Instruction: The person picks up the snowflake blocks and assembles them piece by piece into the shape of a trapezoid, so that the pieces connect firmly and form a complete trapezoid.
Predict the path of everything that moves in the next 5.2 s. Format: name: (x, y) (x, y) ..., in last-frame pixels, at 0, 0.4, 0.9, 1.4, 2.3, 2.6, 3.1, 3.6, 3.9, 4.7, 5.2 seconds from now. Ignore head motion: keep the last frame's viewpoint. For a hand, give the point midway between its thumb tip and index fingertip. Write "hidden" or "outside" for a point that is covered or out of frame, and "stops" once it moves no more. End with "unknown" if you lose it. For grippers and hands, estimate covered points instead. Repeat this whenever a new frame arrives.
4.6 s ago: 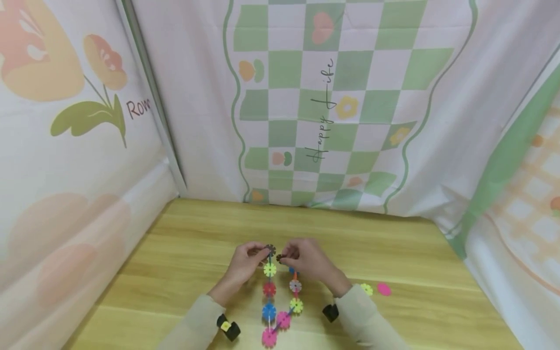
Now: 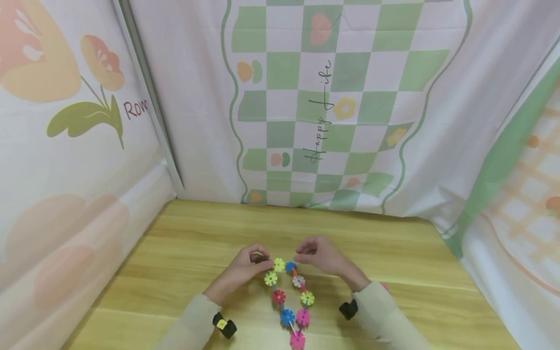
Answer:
multicolored snowflake block chain: (288, 301) (288, 302) (288, 301) (288, 301) (286, 299) (286, 298) (287, 298) (287, 298) (286, 297) (299, 300) (300, 293)
pink snowflake block: (385, 287) (385, 287) (383, 288) (348, 276) (287, 263) (287, 264) (287, 263) (287, 262) (284, 263) (282, 271) (285, 261)
left hand: (284, 260) (286, 261) (286, 261) (286, 261) (285, 257) (285, 256) (284, 257) (283, 257) (282, 258) (297, 272) (299, 261)
right hand: (308, 256) (377, 269) (391, 290) (358, 276) (298, 266) (297, 267) (295, 265) (295, 265) (299, 268) (305, 260) (307, 258)

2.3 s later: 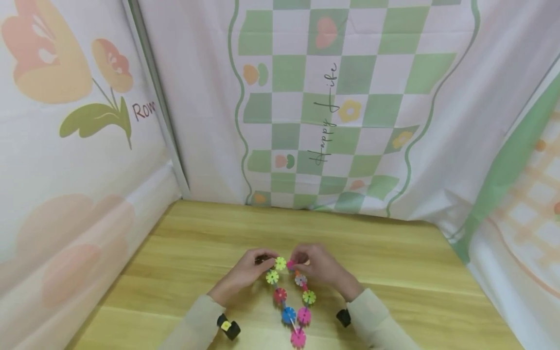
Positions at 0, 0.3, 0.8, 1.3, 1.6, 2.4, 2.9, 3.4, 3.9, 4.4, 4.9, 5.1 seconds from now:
multicolored snowflake block chain: (290, 300) (289, 300) (291, 300) (291, 300) (289, 299) (303, 301) stops
left hand: (289, 258) (289, 258) (288, 259) (287, 258) (286, 260) (301, 274) (304, 263) (304, 263) (304, 264) (304, 267) stops
right hand: (302, 268) (301, 269) (299, 266) (299, 267) (303, 270) (309, 262) (311, 260) (308, 263) (307, 261) (305, 263) stops

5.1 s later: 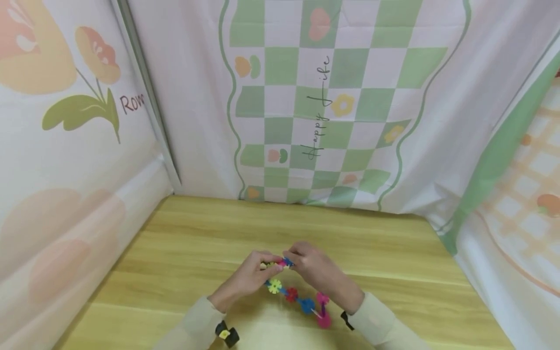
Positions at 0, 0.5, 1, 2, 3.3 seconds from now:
right hand: (298, 260) (296, 259) (305, 256) (300, 262) (335, 285)

